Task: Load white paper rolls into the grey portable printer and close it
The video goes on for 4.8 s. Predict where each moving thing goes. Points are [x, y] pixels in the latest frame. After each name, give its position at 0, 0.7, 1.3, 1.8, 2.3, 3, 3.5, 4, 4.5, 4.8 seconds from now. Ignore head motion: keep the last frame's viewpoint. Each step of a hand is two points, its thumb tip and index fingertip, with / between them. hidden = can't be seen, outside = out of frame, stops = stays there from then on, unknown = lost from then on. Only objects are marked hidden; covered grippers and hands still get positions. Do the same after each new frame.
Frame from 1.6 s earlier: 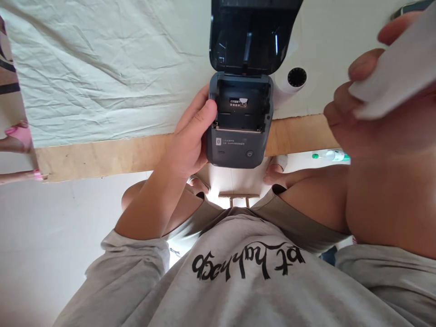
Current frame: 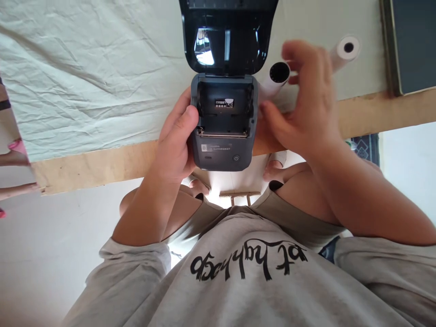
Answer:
white paper roll with wide black core: [274, 80] [289, 102] [285, 109] [288, 104] [290, 89] [226, 113] [230, 127] [231, 131] [232, 152] [232, 153]
left hand: [194, 92]/[221, 85] [196, 96]/[221, 88] [197, 95]/[222, 88] [197, 99]/[221, 88] [204, 103]/[219, 83] [199, 108]/[211, 88] [223, 140]/[214, 90] [224, 143]/[210, 81] [224, 147]/[208, 85] [218, 141]/[214, 94]
right hand: [270, 108]/[269, 56] [268, 117]/[279, 95] [274, 118]/[277, 88] [277, 109]/[278, 92] [280, 110]/[295, 71] [230, 117]/[228, 122] [229, 162]/[232, 151] [240, 145]/[259, 107] [296, 86]/[286, 48] [240, 135]/[241, 79]

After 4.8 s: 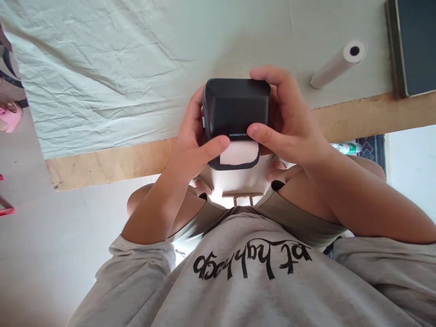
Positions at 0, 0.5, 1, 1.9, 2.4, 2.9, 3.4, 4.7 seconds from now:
grey portable printer: [235, 123] [235, 121] [231, 116] [231, 118] [233, 120] [240, 126] [223, 111] [232, 116]
white paper roll with wide black core: [239, 152] [238, 151] [233, 149] [230, 142] [239, 117] [245, 134] [317, 77] [282, 81]
left hand: [227, 140]/[223, 94] [226, 123]/[223, 93] [178, 100]/[221, 89] [194, 95]/[223, 102] [215, 110]/[231, 105] [226, 119]/[241, 108] [204, 100]/[210, 88] [212, 104]/[220, 92]
right hand: [247, 134]/[249, 80] [243, 133]/[246, 82] [245, 133]/[245, 74] [245, 132]/[257, 74] [276, 99]/[273, 95] [247, 140]/[245, 121] [310, 80]/[288, 74] [325, 84]/[357, 22]

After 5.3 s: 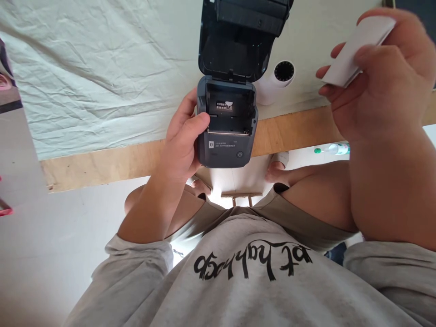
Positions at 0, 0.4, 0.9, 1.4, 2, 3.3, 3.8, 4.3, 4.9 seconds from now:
grey portable printer: [227, 117] [228, 116] [224, 120] [226, 120] [231, 120] [230, 124] [227, 125] [223, 119] [223, 109]
white paper roll with narrow core: [358, 52] [294, 81] [222, 113] [225, 125] [235, 130] [229, 155] [224, 158] [224, 153] [225, 141]
left hand: [206, 107]/[216, 95] [207, 106]/[218, 94] [206, 108]/[214, 92] [227, 141]/[206, 78] [231, 152]/[215, 78] [214, 128]/[219, 103] [219, 127]/[222, 106] [211, 124]/[210, 89] [173, 83]/[218, 98]

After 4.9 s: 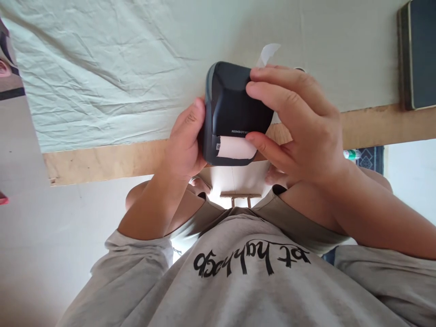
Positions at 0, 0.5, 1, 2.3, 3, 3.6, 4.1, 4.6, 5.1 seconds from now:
white paper roll with narrow core: [236, 147] [234, 149] [242, 117] [385, 48] [348, 60] stops
white paper roll with wide black core: [294, 71] [294, 71] [294, 71] [294, 71] [294, 71] [300, 97] [292, 99] [305, 95] [313, 96]
left hand: [186, 85]/[229, 101] [182, 89]/[225, 102] [198, 101]/[230, 102] [214, 98]/[235, 104] [211, 98]/[238, 102] [210, 101]/[235, 103] [211, 100]/[234, 101] stops

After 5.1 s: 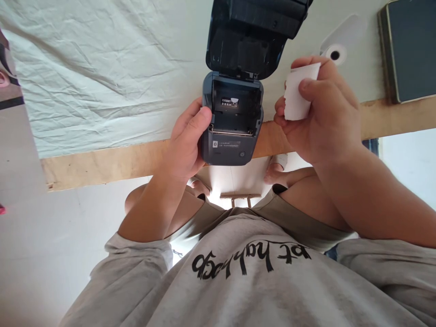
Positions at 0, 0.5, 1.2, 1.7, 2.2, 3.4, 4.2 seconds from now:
white paper roll with wide black core: [300, 92] [273, 85] [231, 119] [234, 125] [234, 144] [229, 152] [228, 151]
left hand: [202, 96]/[227, 103] [204, 100]/[225, 106] [201, 103]/[221, 112] [230, 143]/[223, 102] [231, 144]/[223, 104] [218, 121]/[225, 109] [187, 93]/[207, 133]
right hand: [294, 90]/[292, 69] [259, 123]/[234, 61] [242, 124]/[242, 131] unknown

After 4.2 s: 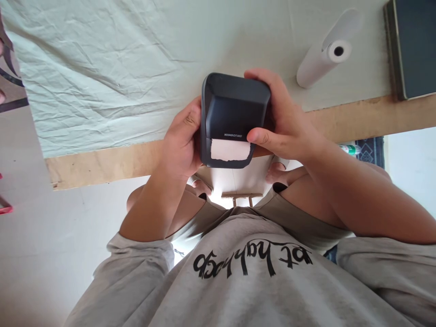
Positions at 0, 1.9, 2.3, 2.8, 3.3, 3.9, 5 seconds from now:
white paper roll with narrow core: [324, 62] [324, 62] [324, 62] [324, 62] [324, 62] [332, 60] [345, 47]
white paper roll with wide black core: [230, 150] [356, 62] [305, 90] [275, 78] stops
left hand: [188, 91]/[208, 131] [200, 98]/[231, 102] [197, 93]/[233, 98] [205, 101]/[231, 107] [195, 94]/[231, 103] [192, 99]/[232, 102] [183, 96]/[232, 104]
right hand: [245, 143]/[239, 80] [338, 59]/[325, 72] [282, 98]/[293, 95] [273, 105]/[279, 49] [345, 88]/[365, 21] [320, 86]/[329, 36] [328, 76]/[355, 22]

